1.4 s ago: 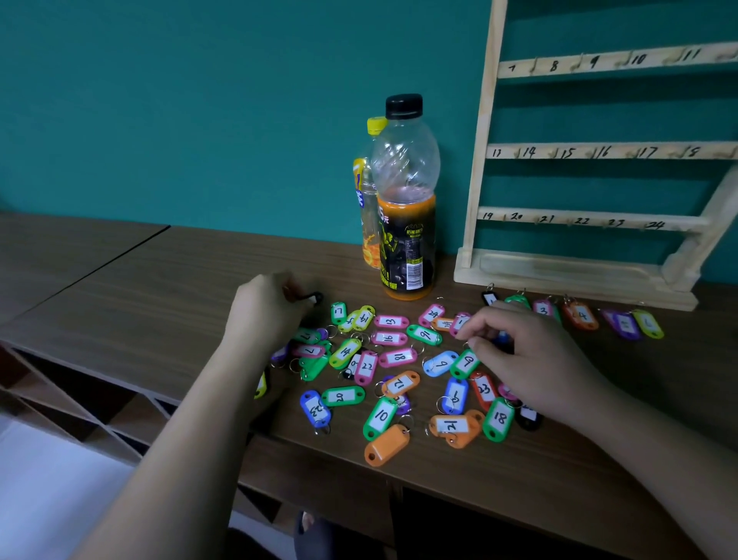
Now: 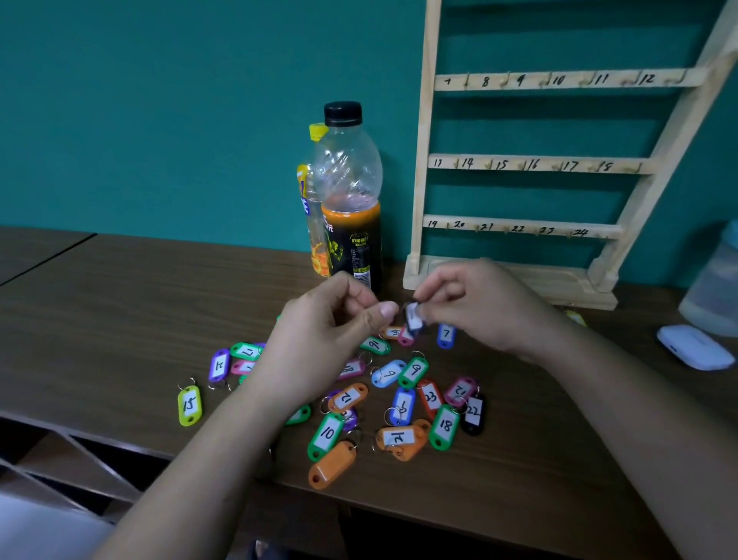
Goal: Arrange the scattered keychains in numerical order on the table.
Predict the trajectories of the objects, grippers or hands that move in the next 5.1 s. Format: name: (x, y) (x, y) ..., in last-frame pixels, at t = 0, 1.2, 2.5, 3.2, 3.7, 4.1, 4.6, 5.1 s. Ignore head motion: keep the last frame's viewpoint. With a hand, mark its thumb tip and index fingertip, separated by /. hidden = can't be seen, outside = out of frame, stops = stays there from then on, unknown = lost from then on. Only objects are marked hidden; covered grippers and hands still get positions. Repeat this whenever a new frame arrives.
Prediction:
black key tag 1: (415, 318) (441, 307) stops
pink key tag 7: (243, 367) (243, 367) (243, 367) (248, 374) (337, 340) (402, 342) (475, 339) (454, 339)
left hand: (389, 308)/(374, 314) (261, 321)/(255, 328) (226, 358)/(210, 345) (260, 372)/(238, 366) (331, 344)/(317, 344) (393, 348)/(383, 347) (374, 360)/(372, 364) (365, 366)/(369, 369)
right hand: (417, 315)/(419, 304) (461, 307)/(452, 302) (422, 349)/(407, 346) (423, 351)/(409, 347) (382, 362)/(377, 351) (409, 339)/(406, 330) (471, 326)/(478, 320) (450, 324)/(458, 321)

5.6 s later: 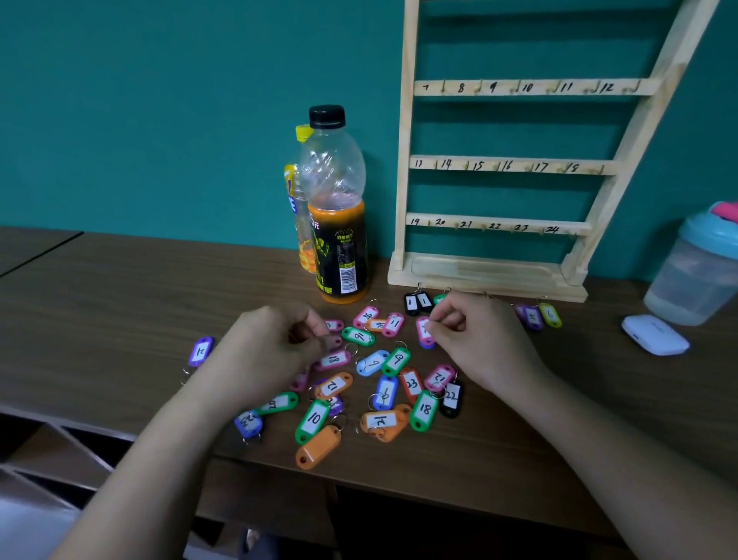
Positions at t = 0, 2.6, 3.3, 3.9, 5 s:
green key tag 19: hidden (253, 361) (355, 337) (346, 376) (355, 389)
left hand: (327, 340)/(326, 343) (248, 373)/(243, 362) (363, 361)/(344, 363) (338, 364)/(362, 361) (353, 361)/(353, 358)
right hand: (428, 323)/(431, 320) (420, 333)/(415, 335) (362, 360)/(356, 326) (403, 361)/(400, 360) (416, 334)/(407, 331)

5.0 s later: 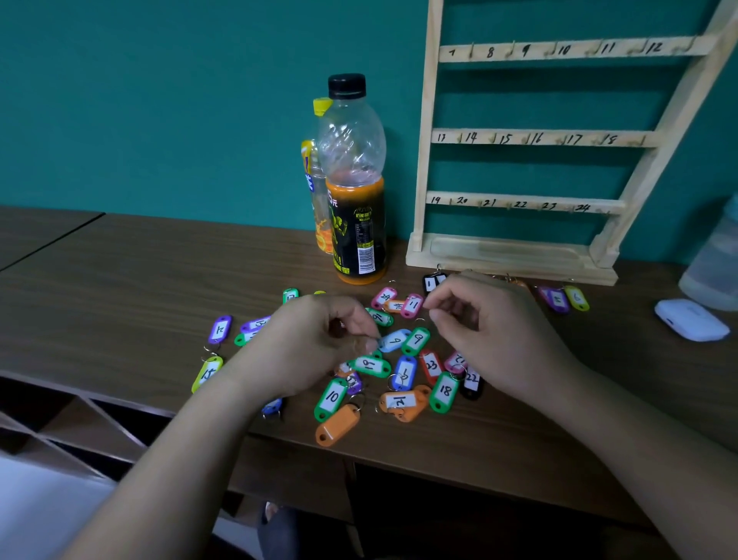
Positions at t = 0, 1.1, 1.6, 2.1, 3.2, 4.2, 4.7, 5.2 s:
orange key tag 8: (338, 425) (338, 425) (347, 417) (348, 425) (360, 420) hidden hidden (364, 415)
orange key tag 21: (400, 401) (400, 401) (400, 401) (400, 401) (411, 392) (435, 422) (432, 434) (438, 447)
left hand: (373, 341)/(373, 338) (346, 368)/(345, 349) (356, 481)/(351, 411) (335, 452)/(362, 417) (355, 431)/(364, 394) unknown
right hand: (437, 314)/(428, 312) (471, 367)/(457, 360) (474, 386)/(458, 379) (429, 417)/(420, 402) (421, 382)/(424, 390) (441, 407)/(436, 407) (463, 486)/(450, 456) (466, 496)/(461, 489)

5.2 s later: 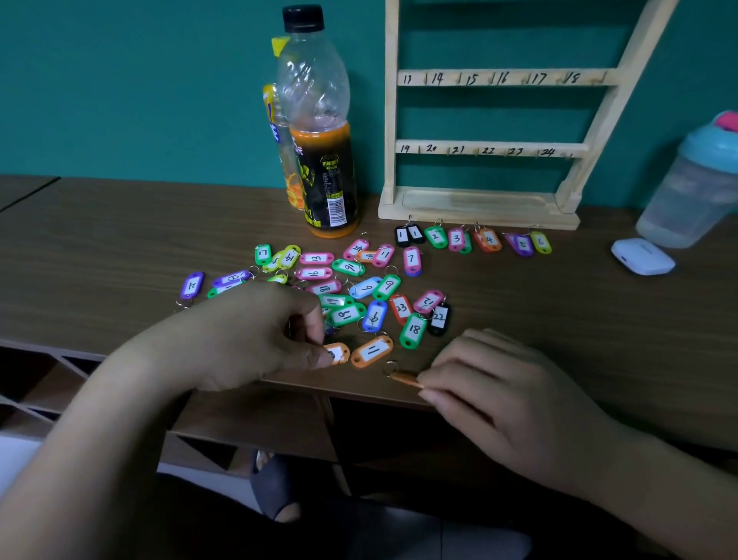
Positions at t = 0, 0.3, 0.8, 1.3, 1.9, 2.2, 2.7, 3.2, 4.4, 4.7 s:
orange key tag 8: (336, 353) (338, 337) (390, 316) (433, 264) stops
orange key tag 21: (406, 379) (415, 362) stops
green key tag 9: (386, 286) (386, 286) (386, 286) (386, 286) (386, 286) (389, 286) (391, 266) (451, 257) hidden hidden
light blue key tag 6: (364, 288) (364, 288) (364, 288) (364, 288) (364, 288) (364, 288) (364, 288) (364, 288) (384, 290) (380, 266)
left hand: (332, 357)/(312, 349) (337, 341)/(323, 338) (380, 311)/(377, 320) (355, 283)/(365, 283) (381, 278)/(376, 267) (389, 271)/(387, 262) (394, 243)/(395, 248) (386, 241)/(384, 240) (360, 283)/(358, 284) (376, 255)/(371, 261)
right hand: (428, 414)/(425, 410) (433, 359)/(428, 359) (413, 316)/(410, 293) (440, 247)/(441, 245) (440, 242)/(438, 238) (428, 246)/(423, 246) (408, 259)/(408, 243) (457, 243)/(456, 239) (440, 262)/(439, 256) (414, 278)/(416, 260)

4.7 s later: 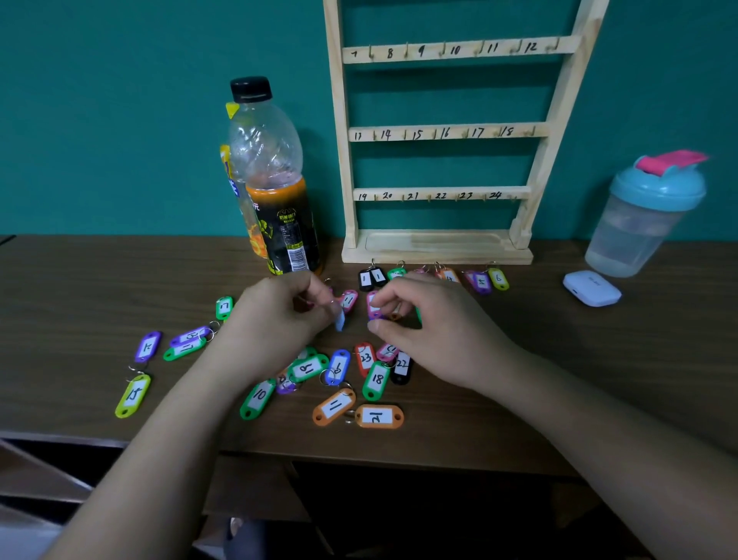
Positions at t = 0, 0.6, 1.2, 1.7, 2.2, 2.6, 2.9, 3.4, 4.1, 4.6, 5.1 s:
light blue key tag 6: (340, 316) (371, 300) (414, 293) (419, 297) (467, 258) (504, 271) (497, 275) stops
pink key tag 12: (387, 351) (387, 351) (387, 351) (387, 351) (387, 351) (387, 351) (387, 351) (387, 351) (391, 347) (368, 347) (358, 351)
left hand: (335, 306)/(330, 312) (352, 292)/(344, 289) (348, 302)/(347, 303) (333, 312)/(335, 314) (341, 324)/(346, 321) (347, 327)/(355, 325) (344, 325)/(350, 322) (310, 314)/(315, 313) (305, 383)/(304, 353) (287, 360)/(297, 349) (242, 334)/(252, 326)
right hand: (373, 327)/(375, 308) (382, 294)/(370, 305) (418, 295)/(420, 284) (423, 296)/(424, 282) (472, 260)/(475, 251) (505, 272)/(510, 266) (501, 267)/(506, 267) (441, 279)/(437, 275) (390, 362)/(379, 338) (387, 352)/(373, 348) (358, 347)/(346, 349)

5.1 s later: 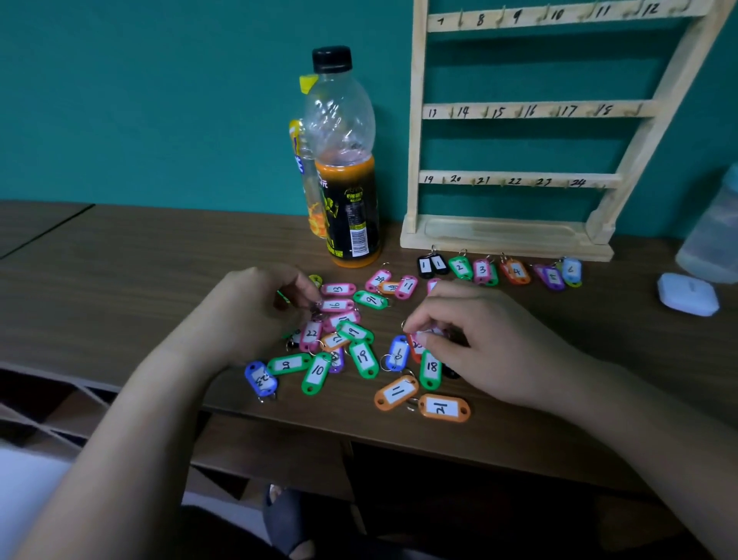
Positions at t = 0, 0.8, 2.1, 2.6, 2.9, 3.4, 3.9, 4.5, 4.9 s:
green key tag 10: hidden (289, 324) (288, 296) (324, 318) (362, 318) (473, 296) (520, 300) (516, 302) (513, 303)
left hand: (304, 311)/(315, 304) (267, 308)/(269, 300) (272, 302)/(269, 302) (316, 309)/(324, 306) (349, 316)/(345, 314) (395, 331)/(394, 333) (397, 335)/(396, 338) (339, 300)/(338, 306) (325, 300)/(332, 282)
right hand: (422, 335)/(410, 335) (379, 339)/(354, 334) (376, 343)/(354, 338) (361, 333)/(353, 317) (368, 320)/(369, 326) (479, 277)/(474, 274) (519, 274)/(512, 277) (442, 296)/(437, 302) (409, 308)/(399, 307)

